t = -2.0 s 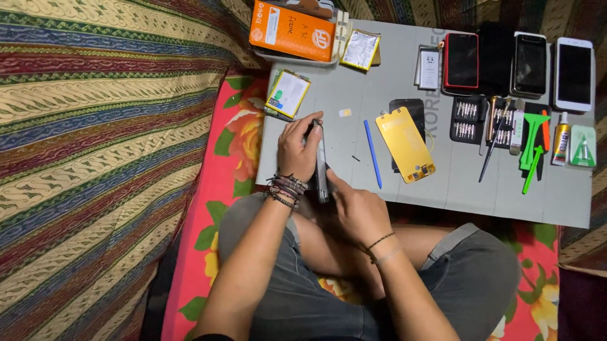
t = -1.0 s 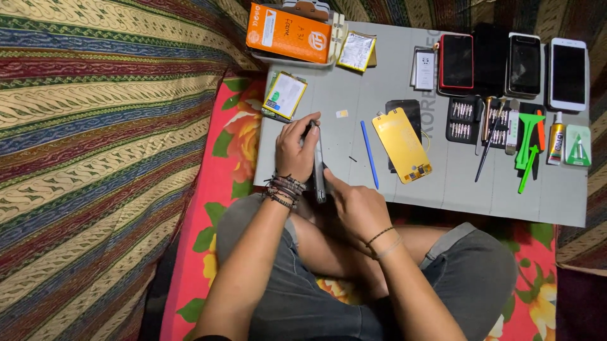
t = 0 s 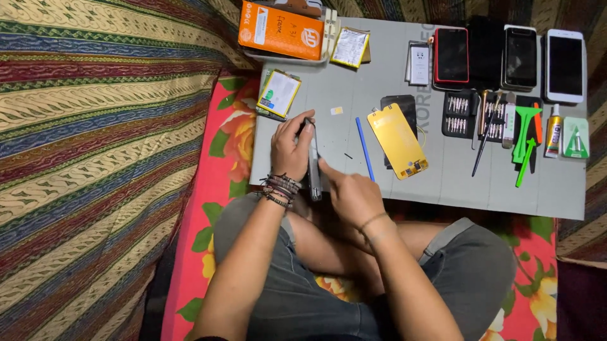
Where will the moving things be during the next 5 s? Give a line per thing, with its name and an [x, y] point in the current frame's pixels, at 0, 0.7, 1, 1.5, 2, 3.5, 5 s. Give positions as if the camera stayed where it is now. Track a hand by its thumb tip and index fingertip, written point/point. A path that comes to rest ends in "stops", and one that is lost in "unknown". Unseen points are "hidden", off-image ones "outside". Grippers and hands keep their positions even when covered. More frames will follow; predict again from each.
black pointed spudger: [320, 157] [318, 136] [320, 156] [323, 171] [318, 142] [319, 147] [319, 133]
right hand: [338, 186]/[324, 166] [330, 161]/[321, 143] [335, 182]/[326, 168] [337, 196]/[329, 179] [331, 166]/[323, 149] [334, 168]/[324, 155] [331, 157]/[325, 138]

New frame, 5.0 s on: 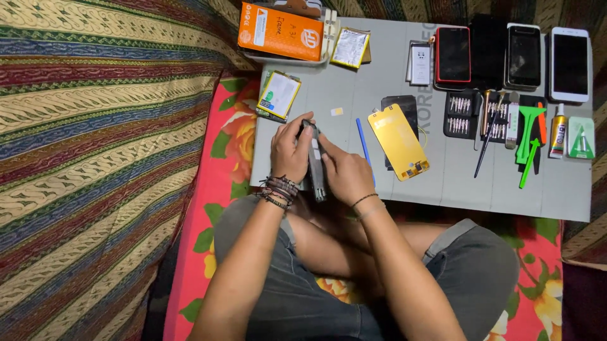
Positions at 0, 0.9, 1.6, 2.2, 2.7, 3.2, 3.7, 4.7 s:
black pointed spudger: [319, 134] [319, 135] [320, 135] [320, 137] [321, 139] [324, 137] [329, 138] [326, 144]
right hand: [330, 158]/[325, 140] [330, 161]/[325, 140] [334, 157]/[326, 139] [333, 159]/[327, 142] [333, 166]/[327, 144] [335, 168]/[330, 139] [336, 166]/[334, 137] [337, 172]/[331, 147]

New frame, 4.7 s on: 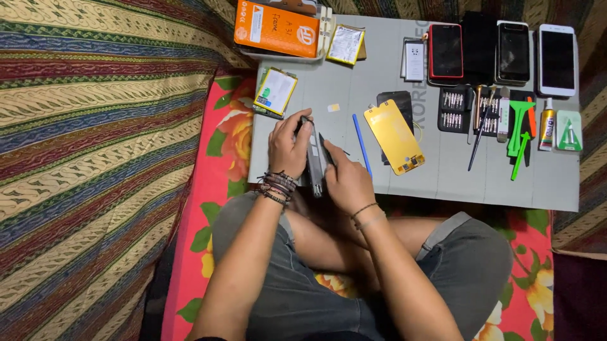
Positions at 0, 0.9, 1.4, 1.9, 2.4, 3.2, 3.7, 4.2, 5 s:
black pointed spudger: [323, 141] [321, 142] [319, 143] [320, 141] [319, 150] [316, 132] [318, 144] [317, 150] [319, 154]
right hand: [335, 169]/[328, 144] [337, 171]/[328, 148] [337, 172]/[328, 148] [333, 170]/[325, 145] [335, 179]/[326, 155] [332, 160]/[324, 138] [335, 176]/[324, 149] [338, 182]/[321, 156] [338, 186]/[321, 159]

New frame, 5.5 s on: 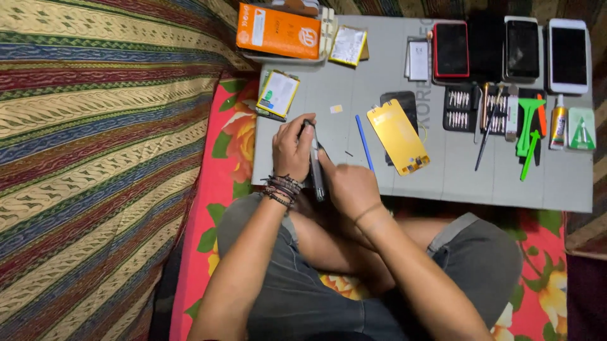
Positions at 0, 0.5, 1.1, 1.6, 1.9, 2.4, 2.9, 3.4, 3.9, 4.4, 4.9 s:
black pointed spudger: [320, 147] [311, 138] [308, 151] [310, 156] [351, 144] [351, 139] [347, 139] [352, 131] [339, 137] stops
blue pry tool: [366, 148] [366, 148] [366, 148] [366, 148] [366, 148] [366, 148] [361, 146] [367, 146] [359, 153] [333, 167] [328, 148]
right hand: [339, 179]/[321, 152] [340, 167]/[322, 142] [339, 186]/[325, 155] [339, 183]/[328, 158] [367, 156]/[371, 133] [364, 157]/[371, 146] [366, 162]/[370, 153] [368, 154]/[374, 149] [366, 164]/[367, 163] [352, 185]/[338, 173] [349, 164]/[334, 151]

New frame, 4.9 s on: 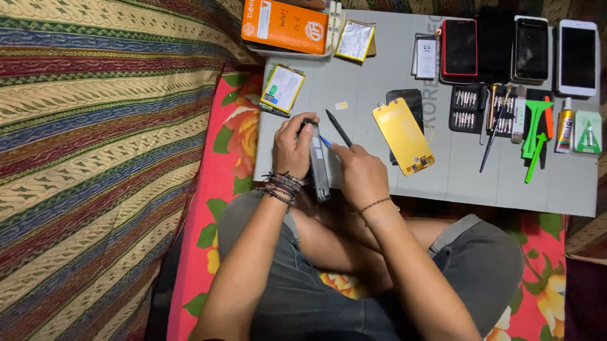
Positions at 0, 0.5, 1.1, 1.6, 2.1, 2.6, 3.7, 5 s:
blue pry tool: [330, 146] [328, 150] [327, 140] [327, 143] [325, 134] [324, 135] [328, 160] [324, 173]
right hand: [351, 163]/[335, 150] [353, 162]/[335, 153] [347, 155]/[334, 145] [350, 155]/[334, 146] [343, 149]/[332, 136] [342, 152]/[331, 141] [350, 177]/[337, 167] [339, 197]/[329, 184]

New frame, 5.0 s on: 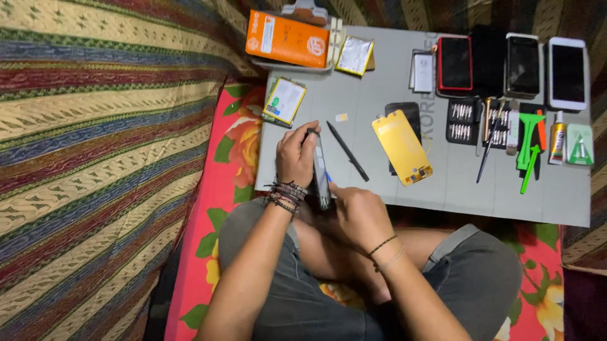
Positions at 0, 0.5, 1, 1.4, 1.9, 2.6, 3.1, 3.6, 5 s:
blue pry tool: [329, 180] [329, 174] [326, 165] hidden hidden hidden [328, 173] [326, 164] hidden
right hand: [343, 204]/[333, 191] [345, 200]/[335, 180] [341, 189]/[332, 169] [338, 198]/[329, 171] [339, 188]/[330, 162] [343, 198]/[333, 170] [346, 203]/[335, 175] [344, 197]/[332, 166] [341, 188]/[330, 161]

